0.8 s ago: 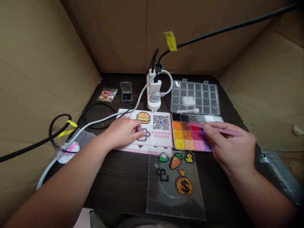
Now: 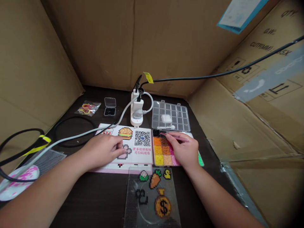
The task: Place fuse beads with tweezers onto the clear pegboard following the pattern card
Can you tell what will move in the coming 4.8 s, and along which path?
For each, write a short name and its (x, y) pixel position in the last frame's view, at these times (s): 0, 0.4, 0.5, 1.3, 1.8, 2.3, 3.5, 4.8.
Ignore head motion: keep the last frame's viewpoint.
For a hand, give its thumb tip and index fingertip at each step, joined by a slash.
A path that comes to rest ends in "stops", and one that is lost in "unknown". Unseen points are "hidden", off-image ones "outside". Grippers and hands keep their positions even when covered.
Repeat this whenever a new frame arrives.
pink tweezers: (175, 136) (174, 137) (175, 137) (174, 137) (183, 142) (178, 195) (170, 198) (185, 141)
right hand: (167, 134)/(167, 135) (167, 135)/(166, 135) (167, 134)/(167, 135) (167, 135)/(166, 136) (174, 139)/(174, 139) (168, 192)/(167, 197) (161, 198)/(160, 202) (175, 137)/(178, 136)

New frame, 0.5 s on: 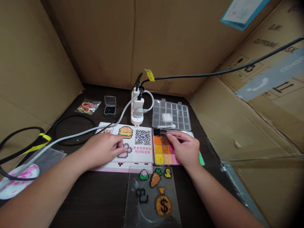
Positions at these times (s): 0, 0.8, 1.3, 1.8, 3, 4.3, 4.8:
pink tweezers: (176, 136) (174, 136) (183, 141) (179, 194) (171, 197) (186, 140) (185, 140)
right hand: (168, 133)/(167, 134) (167, 134)/(166, 135) (174, 138)/(175, 138) (168, 191)/(168, 196) (162, 197)/(160, 201) (176, 136)/(179, 135) (175, 136)/(177, 135)

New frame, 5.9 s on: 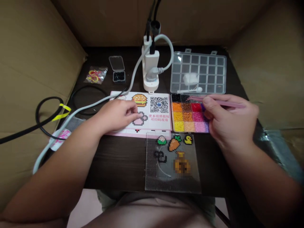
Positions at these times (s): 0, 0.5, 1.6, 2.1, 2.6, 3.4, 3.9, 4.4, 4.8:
left hand: (141, 117)/(134, 118) (139, 115)/(134, 117) (140, 115)/(133, 115) (139, 116)/(132, 114) (138, 115)/(133, 114) (138, 115)/(133, 111) stops

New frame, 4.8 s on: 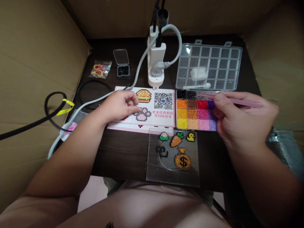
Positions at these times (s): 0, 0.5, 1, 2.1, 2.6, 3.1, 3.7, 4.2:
pink tweezers: (228, 100) (228, 98) (228, 100) (230, 97) (235, 95) (235, 97) (237, 95) (234, 97)
right hand: (214, 94)/(219, 93) (214, 94)/(219, 93) (213, 94)/(220, 92) (214, 91)/(220, 91) (220, 90)/(224, 89) (220, 91)/(223, 91) (221, 90)/(225, 90) (221, 90)/(223, 92)

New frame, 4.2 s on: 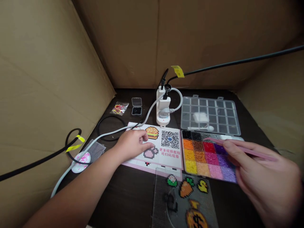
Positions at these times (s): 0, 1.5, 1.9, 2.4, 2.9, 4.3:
pink tweezers: (238, 148) (230, 148) (227, 147) (225, 142) (210, 137) (210, 138)
right hand: (223, 140)/(226, 140) (213, 141)/(217, 140) (212, 140)/(216, 141) (211, 137)/(211, 137) (198, 134)/(198, 134) (199, 134)/(198, 134)

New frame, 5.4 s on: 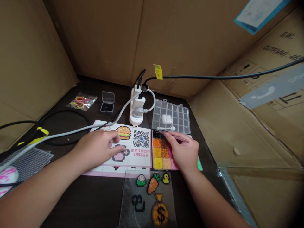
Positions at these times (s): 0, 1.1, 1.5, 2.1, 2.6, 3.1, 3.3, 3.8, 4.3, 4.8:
pink tweezers: (173, 136) (172, 136) (175, 136) (200, 190) (192, 200) (190, 200) (189, 200) (190, 201) (193, 195) (173, 207)
right hand: (166, 133)/(166, 133) (164, 134)/(164, 134) (166, 134)/(167, 134) (186, 181)/(188, 180) (181, 195)/(183, 197) (180, 195)/(180, 197) (180, 196)/(180, 198) (180, 195)/(179, 198) (184, 193)/(185, 196) (162, 202)/(161, 206)

